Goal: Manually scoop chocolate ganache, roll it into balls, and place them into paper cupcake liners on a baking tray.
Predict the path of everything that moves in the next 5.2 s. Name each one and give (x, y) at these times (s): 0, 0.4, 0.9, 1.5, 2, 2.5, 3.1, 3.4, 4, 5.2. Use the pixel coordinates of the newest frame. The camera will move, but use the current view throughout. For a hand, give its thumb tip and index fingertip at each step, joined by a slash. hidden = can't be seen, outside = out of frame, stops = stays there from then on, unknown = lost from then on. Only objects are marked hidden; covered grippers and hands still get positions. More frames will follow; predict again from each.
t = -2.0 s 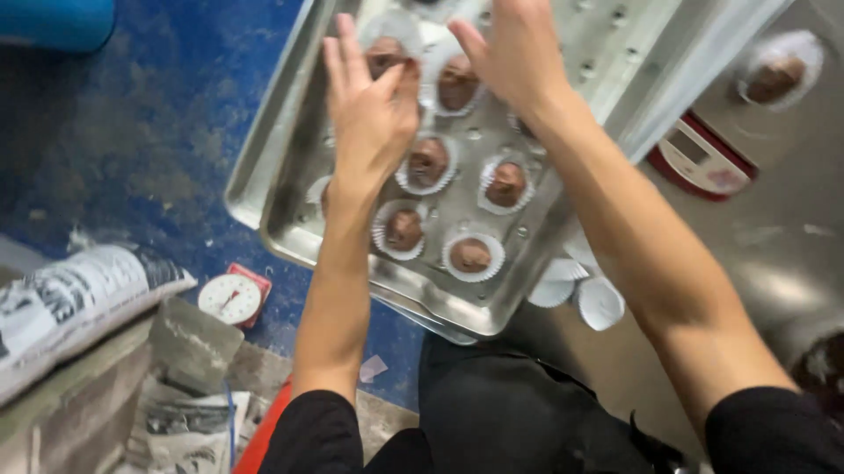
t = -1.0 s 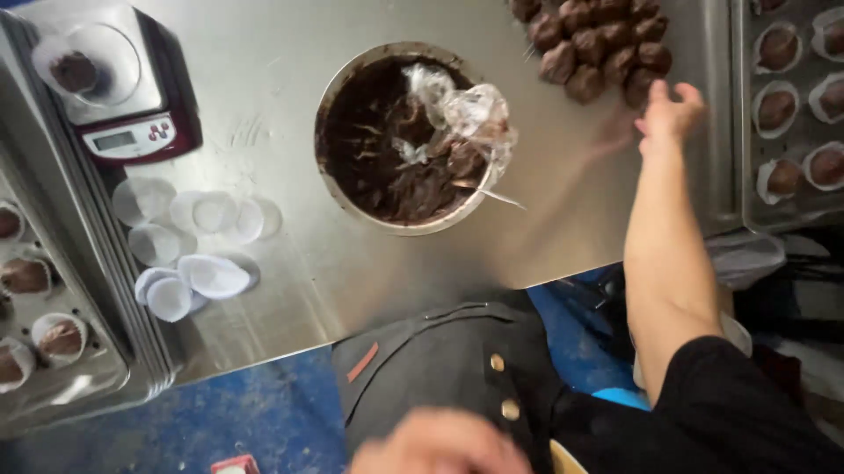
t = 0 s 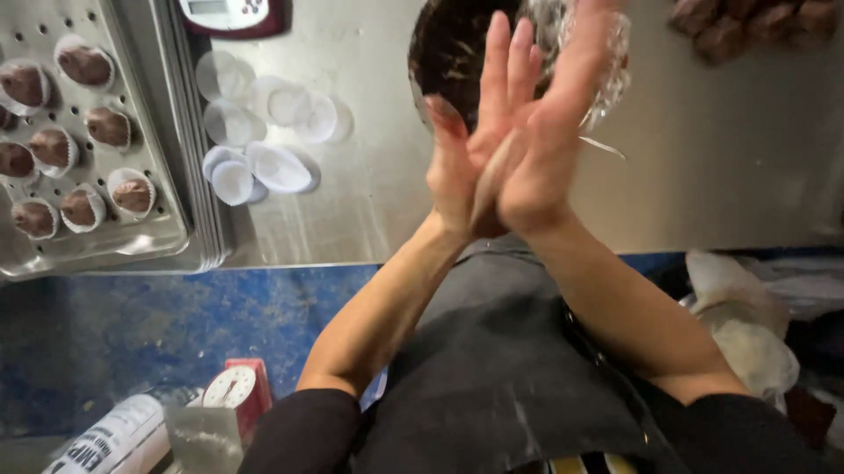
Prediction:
brown dough piece: (493, 184) (492, 207) (491, 233) (509, 188) (521, 195) (502, 128) (465, 122) (480, 127) (479, 134) (502, 177)
metal spoon: (600, 145) (600, 145) (600, 145) (533, 126) (520, 130) (525, 128) (538, 121) (539, 134) (545, 122) (553, 141)
left hand: (425, 110)/(508, 63) (434, 88)/(509, 62) (485, 241)/(493, 237) (509, 196)/(515, 189) (512, 194)/(519, 188) (471, 118)/(499, 108) (450, 111)/(463, 97) (468, 119)/(479, 99) (473, 136)/(479, 111) (509, 177)/(519, 154)
right hand: (515, 93)/(550, 31) (440, 149)/(491, 42) (526, 193)/(529, 178) (563, 149)/(554, 138) (552, 143)/(536, 136) (564, 174)/(545, 130) (557, 159)/(554, 132) (564, 169)/(560, 141) (560, 151)/(558, 127) (521, 181)/(521, 163)

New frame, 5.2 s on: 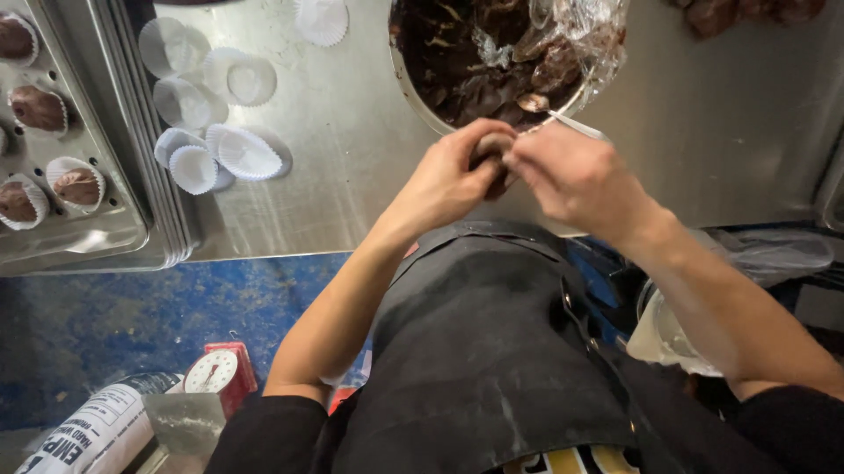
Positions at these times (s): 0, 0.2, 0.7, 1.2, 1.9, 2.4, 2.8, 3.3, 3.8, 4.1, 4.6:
brown dough piece: (494, 161) (495, 158) (486, 153) (485, 150) (466, 147) (465, 156) (469, 153) (464, 148) (452, 152) (406, 146) (398, 36)
left hand: (501, 159)/(512, 135) (493, 162)/(506, 106) (454, 118)/(499, 116) (443, 128)/(485, 112) (414, 155)/(462, 107) (422, 131)/(488, 130) (421, 106)/(484, 107) (423, 117)/(482, 118) (404, 126)/(469, 116) (363, 124)/(385, 89) (303, 129)/(330, 101)
right hand: (515, 164)/(515, 146) (511, 162)/(512, 146) (498, 164)/(500, 138) (500, 160)/(505, 137) (495, 155)/(488, 133) (491, 165)/(489, 143) (496, 153)/(496, 136) (482, 152)/(487, 138) (469, 159)/(470, 146) (413, 141)/(400, 96) (407, 57)/(393, 21)

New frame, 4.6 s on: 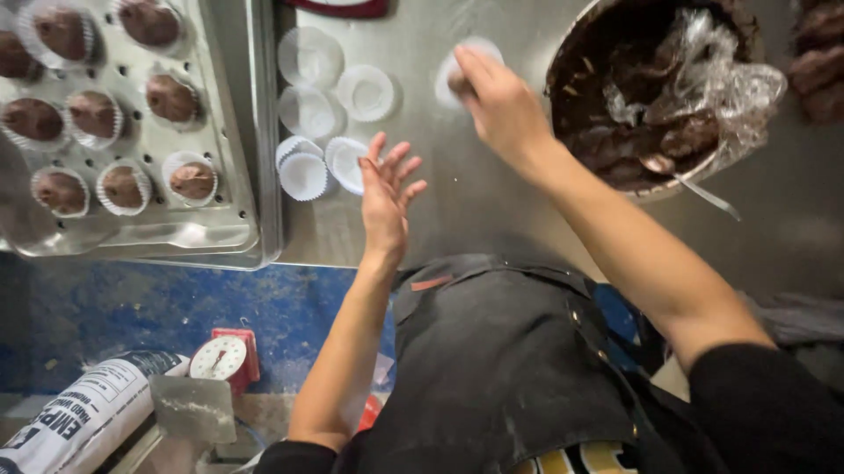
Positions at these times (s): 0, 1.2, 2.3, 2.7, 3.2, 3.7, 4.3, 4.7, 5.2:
brown dough piece: (460, 82) hidden hidden (465, 208) (450, 194) (460, 201) stops
brown dough piece: hidden (672, 185) (482, 233) (415, 160) (393, 185) (410, 186) (501, 225) (527, 188) (519, 178)
metal spoon: (694, 187) (694, 187) (694, 187) (694, 187) (694, 187) (694, 187) (592, 151) (546, 146) (556, 160)
white paper cupcake liner: (467, 72) (467, 72) (467, 72) (467, 72) (448, 198) (458, 210) (489, 216) stops
left hand: (361, 161)/(384, 134) (439, 141)/(495, 111) (426, 116)/(516, 85) (412, 179)/(408, 180) (387, 185)/(397, 162) (397, 172)/(414, 164) (492, 216)/(504, 208) (519, 190)/(528, 190) (493, 165)/(517, 157)
right hand: (465, 100)/(458, 69) (702, 168)/(689, 170) (512, 232)/(519, 211) (516, 180)/(512, 172) (455, 194)/(457, 190) (472, 205)/(463, 205) (603, 168)/(596, 151) (562, 155)/(553, 153) (578, 178)/(559, 163)

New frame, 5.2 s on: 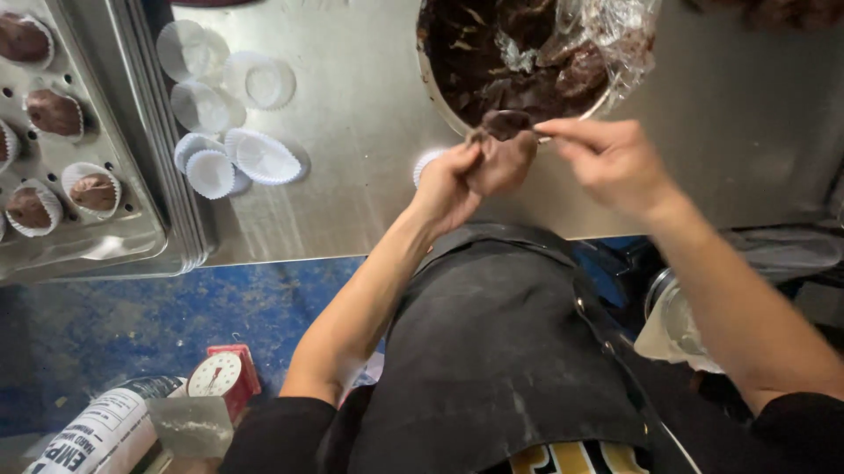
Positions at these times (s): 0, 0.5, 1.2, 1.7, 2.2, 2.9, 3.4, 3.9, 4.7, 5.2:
brown dough piece: (501, 155) (412, 112) (463, 154) (461, 121) (473, 134) (499, 147) (500, 163) (485, 151) (493, 156) (487, 148)
metal spoon: (527, 128) (528, 137) (518, 125) (550, 120) (553, 126) (559, 138) stops
left hand: (474, 144)/(498, 134) (380, 106)/(412, 95) (443, 141)/(465, 130) (431, 102)/(456, 93) (463, 123)/(471, 100) (501, 147)/(509, 110) (498, 165)/(515, 133) (448, 147)/(481, 113) (456, 126)/(477, 91) (457, 160)/(487, 114)
right hand: (558, 150)/(538, 136) (553, 170)/(532, 136) (540, 145)/(523, 128) (561, 165)/(553, 136) (551, 137)/(555, 107) (530, 151)/(535, 144) (526, 168)/(527, 152) (511, 171)/(517, 161) (503, 168)/(511, 155) (514, 160)/(508, 140)

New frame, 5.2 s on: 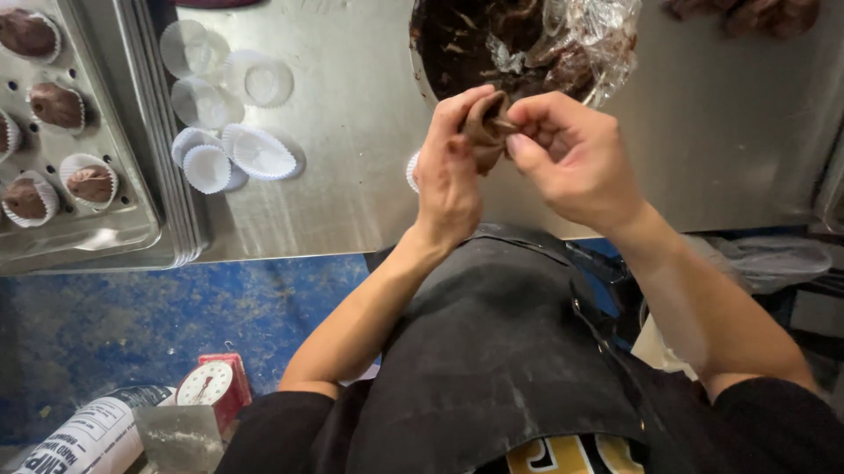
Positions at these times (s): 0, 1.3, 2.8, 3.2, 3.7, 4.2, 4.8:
brown dough piece: (485, 130) (481, 140) (458, 161) (441, 159) (402, 181) (263, 100) (311, 145)
left hand: (455, 140)/(485, 97) (445, 98)/(498, 116) (416, 84)/(488, 81) (403, 91)/(483, 98) (387, 144)/(393, 128) (287, 200)/(299, 178) (387, 156)/(413, 115)
right hand: (512, 142)/(506, 123) (503, 137)/(508, 125) (486, 184)/(481, 112) (466, 166)/(463, 124) (418, 188)/(395, 148) (302, 102)/(282, 85) (362, 168)/(354, 127)

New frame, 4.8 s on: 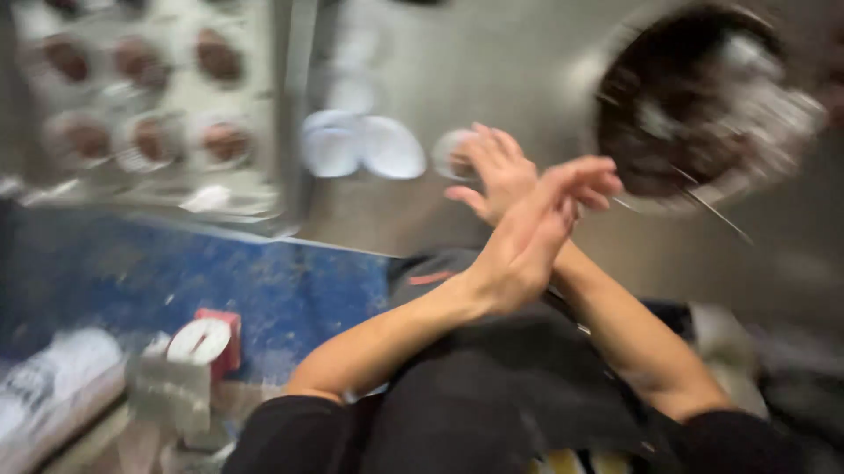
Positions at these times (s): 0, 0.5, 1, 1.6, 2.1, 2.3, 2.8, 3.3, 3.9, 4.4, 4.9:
brown dough piece: hidden (822, 113) (765, 197) (628, 247) (578, 218) (574, 218) (564, 220) (559, 191) (556, 212) (569, 215) (570, 151)
metal spoon: (712, 211) (712, 211) (712, 211) (712, 211) (712, 211) (712, 211) (694, 203) (676, 195) (611, 157) (625, 177) (608, 169)
metal bowl of chocolate ganache: (692, 105) (692, 105) (692, 105) (692, 105) (692, 105) (692, 105) (692, 105) (692, 105) (692, 105) (655, 115) (617, 107)
left hand: (541, 198)/(570, 163) outside (615, 134)/(640, 113) (572, 153)/(630, 76) (545, 118)/(593, 76) (525, 100)/(588, 63) (565, 139)/(614, 113) (537, 172)/(557, 177) (553, 214)/(560, 203) (561, 199)/(576, 194) (537, 129)/(567, 126)
right hand: (456, 186)/(463, 146) (790, 98)/(810, 91) (800, 169)/(770, 164) (701, 95)/(711, 29) (631, 115)/(650, 47) (565, 176)/(720, 105) (612, 234)/(614, 220) (674, 197)/(683, 174) (627, 180)/(628, 181) (655, 191)/(637, 180) (629, 217)/(632, 180)

